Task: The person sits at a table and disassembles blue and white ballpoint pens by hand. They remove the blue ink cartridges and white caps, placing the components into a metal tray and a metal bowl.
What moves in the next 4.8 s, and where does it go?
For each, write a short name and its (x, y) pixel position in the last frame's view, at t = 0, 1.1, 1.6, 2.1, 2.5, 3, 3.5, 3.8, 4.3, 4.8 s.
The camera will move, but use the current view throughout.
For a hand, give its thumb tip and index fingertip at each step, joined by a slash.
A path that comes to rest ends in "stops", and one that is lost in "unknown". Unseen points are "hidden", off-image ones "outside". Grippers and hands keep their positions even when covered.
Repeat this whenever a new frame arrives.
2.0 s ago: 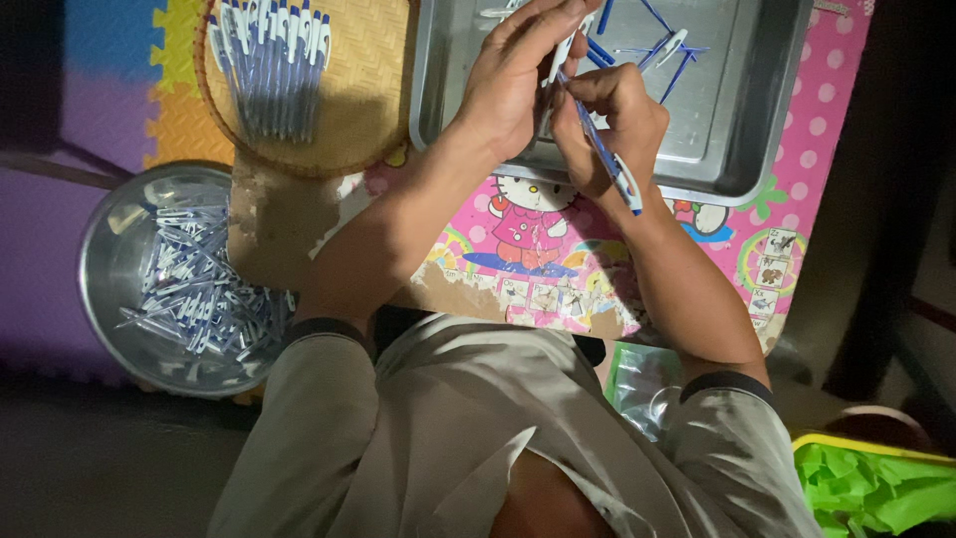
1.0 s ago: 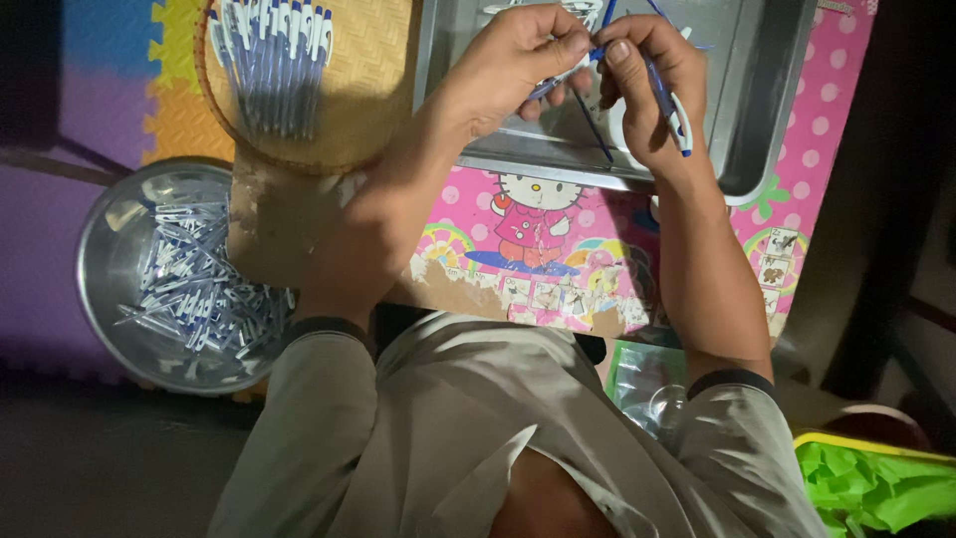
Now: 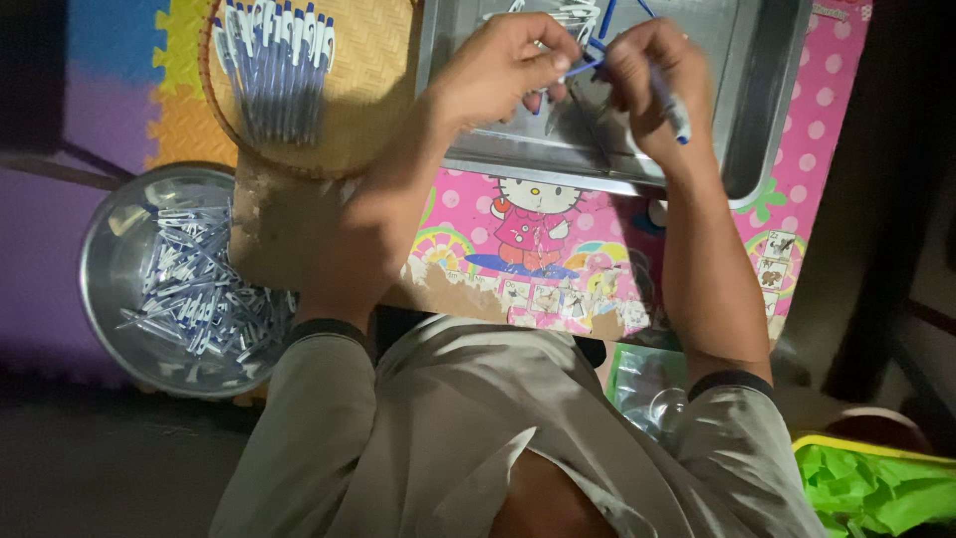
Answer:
blue and white ballpoint pen: (668, 99) (737, 62) (705, 72) (694, 112) (697, 120) (668, 111) (642, 128) (626, 137) (623, 145) (607, 152)
blue and white ballpoint pen: (535, 93) (657, 61) hidden hidden hidden hidden hidden hidden hidden hidden
blue and white ballpoint pen: hidden hidden hidden hidden outside (549, 116) (541, 95) (541, 98) (550, 104) (554, 99)
thin blue ink cartridge: (583, 67) (596, 144) hidden hidden hidden hidden hidden hidden hidden hidden
left hand: (563, 60)/(570, 61) (604, 128)/(639, 85) (315, 22)/(299, 4) outside outside (592, 57)/(607, 40) (567, 33)/(591, 41) (572, 28)/(590, 52) (581, 31)/(598, 58) (583, 43)/(602, 51)
right hand: (614, 47)/(620, 61) outside/(709, 15) (671, 18)/(672, 30) (677, 100)/(661, 67) (688, 59)/(674, 46) (629, 60)/(629, 61) (592, 87)/(604, 98) (576, 101)/(596, 106) (574, 105)/(590, 115) (572, 110)/(588, 120)

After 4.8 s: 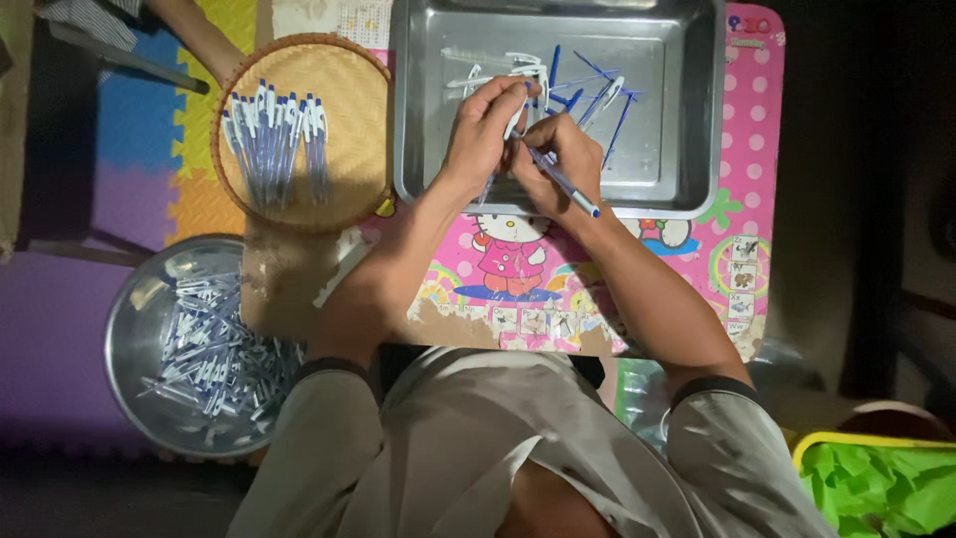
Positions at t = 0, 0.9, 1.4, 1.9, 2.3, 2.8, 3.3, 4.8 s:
blue and white ballpoint pen: (557, 176) (616, 130) (649, 117) (641, 132) (634, 133) (603, 128) (600, 134) (594, 132)
blue and white ballpoint pen: (505, 138) (501, 139) (471, 135) (470, 139) (448, 147) (444, 189) (450, 169) hidden
blue pen plunger: hidden (551, 102) (595, 74) hidden hidden hidden hidden hidden
left hand: (521, 90)/(539, 94) (521, 118)/(538, 120) (471, 115)/(483, 128) (492, 123)/(506, 135) (486, 113)/(508, 115) (466, 152)/(473, 172) (488, 110)/(492, 117) (356, 138)/(331, 59)
right hand: (521, 145)/(535, 151) (580, 88)/(568, 91) (627, 75)/(618, 78) (620, 74)/(600, 93) (620, 77)/(605, 93) (570, 89)/(571, 92) (566, 92)/(567, 93) (558, 96)/(560, 98)

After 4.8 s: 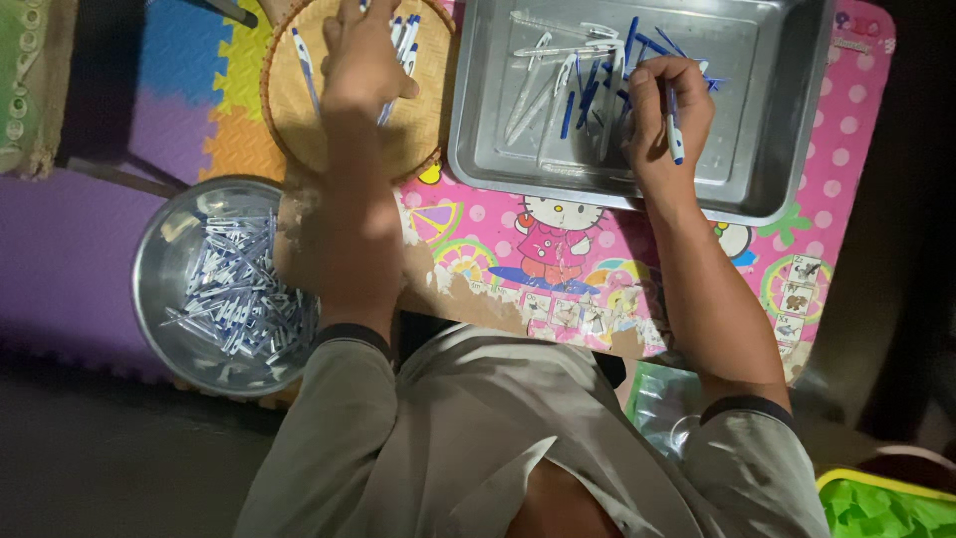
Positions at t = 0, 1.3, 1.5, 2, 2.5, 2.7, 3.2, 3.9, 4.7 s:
blue and white ballpoint pen: (672, 120) (663, 141) (650, 153) (630, 156) (624, 158) (620, 165) (684, 134) (702, 127) (639, 178)
blue and white ballpoint pen: hidden (554, 80) (560, 95) (566, 106) (563, 107) (569, 102) (575, 117) (538, 111) (586, 100)
left hand: (408, 92)/(393, 1) (576, 28)/(603, 13) (580, 41)/(609, 28) (593, 50)/(619, 46) (595, 48)/(615, 56) (601, 50)/(613, 53) (615, 80)/(603, 83) (575, 74)/(584, 95) (590, 54)/(595, 69)
right hand: (641, 74)/(641, 76) (625, 110)/(638, 104) (607, 116)/(619, 112) (591, 125)/(604, 123) (587, 123)/(600, 124) (587, 123)/(599, 125) (657, 80)/(640, 79) (674, 65)/(662, 69) (624, 122)/(609, 114)

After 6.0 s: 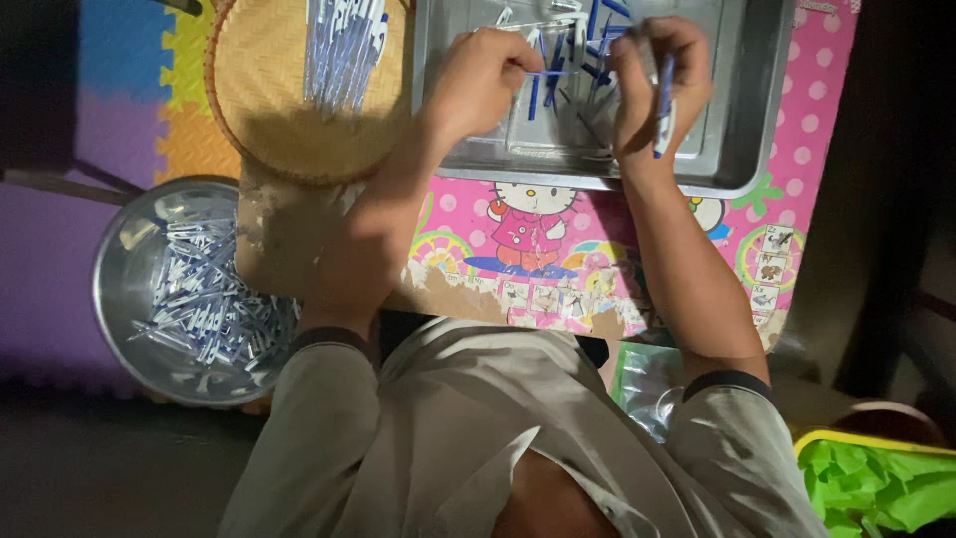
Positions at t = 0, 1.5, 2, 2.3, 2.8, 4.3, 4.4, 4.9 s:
blue and white ballpoint pen: (665, 102) (606, 142) (594, 142) (588, 149) (595, 145) (643, 103) (630, 100) (606, 156)
blue and white ballpoint pen: hidden (527, 78) (532, 92) (533, 85) (546, 78) (492, 87) (490, 97) (556, 85)
left hand: (516, 68)/(541, 69) (550, 15)/(575, 11) (558, 26)/(576, 37) (560, 27)/(567, 29) (560, 31)/(571, 30) (523, 49)/(546, 51) (524, 54)/(550, 54) (553, 30)/(555, 39)
right hand: (620, 44)/(643, 34) (564, 108)/(581, 97) (554, 109)/(574, 105) (551, 108)/(570, 107) (556, 105)/(575, 108) (626, 40)/(620, 41) (606, 47)/(609, 38) (593, 91)/(582, 86)

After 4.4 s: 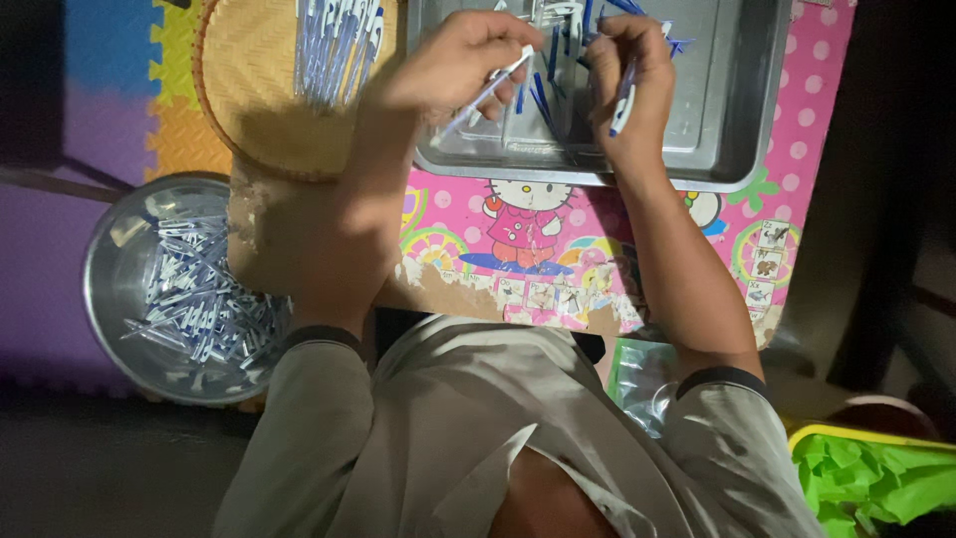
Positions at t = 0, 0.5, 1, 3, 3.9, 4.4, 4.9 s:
blue and white ballpoint pen: (624, 96) (601, 152) (692, 105) (702, 64) (603, 130) (599, 133) (586, 145)
blue and white ballpoint pen: (484, 93) (550, 80) (662, 40) hidden hidden hidden hidden
left hand: (518, 49)/(544, 49) (547, 25)/(548, 34) (552, 82)/(566, 68) unknown
right hand: (600, 42)/(603, 32) (588, 87)/(576, 82) (709, 29)/(686, 25) (655, 21)/(624, 6) (558, 93)/(574, 92) (552, 95)/(569, 94) (549, 98)/(559, 93)

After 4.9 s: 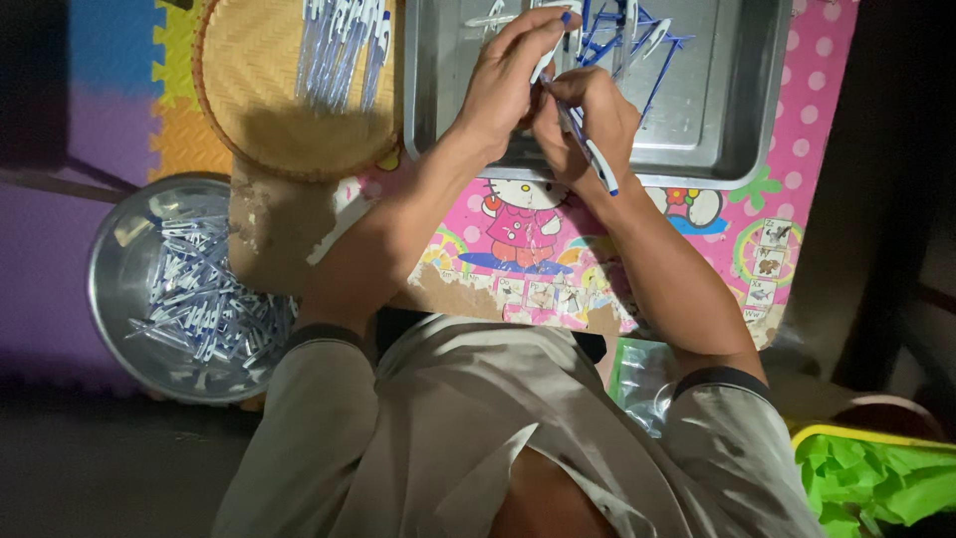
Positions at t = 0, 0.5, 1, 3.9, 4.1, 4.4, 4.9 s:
blue and white ballpoint pen: (587, 145) (635, 100) (638, 103) hidden (735, 60) (649, 102) (598, 130)
blue and white ballpoint pen: (541, 72) (535, 97) (521, 93) hidden hidden hidden hidden
blue and white ballpoint pen: hidden hidden hidden hidden hidden (504, 59) (525, 74)
left hand: (553, 30)/(571, 19) (572, 52)/(571, 70) (555, 54)/(559, 79) unknown
right hand: (550, 98)/(560, 93) (593, 51)/(583, 55) (598, 49)/(587, 50) (747, 87)/(683, 44) (694, 21)/(677, 16) (596, 60)/(605, 48) (552, 92)/(570, 92)

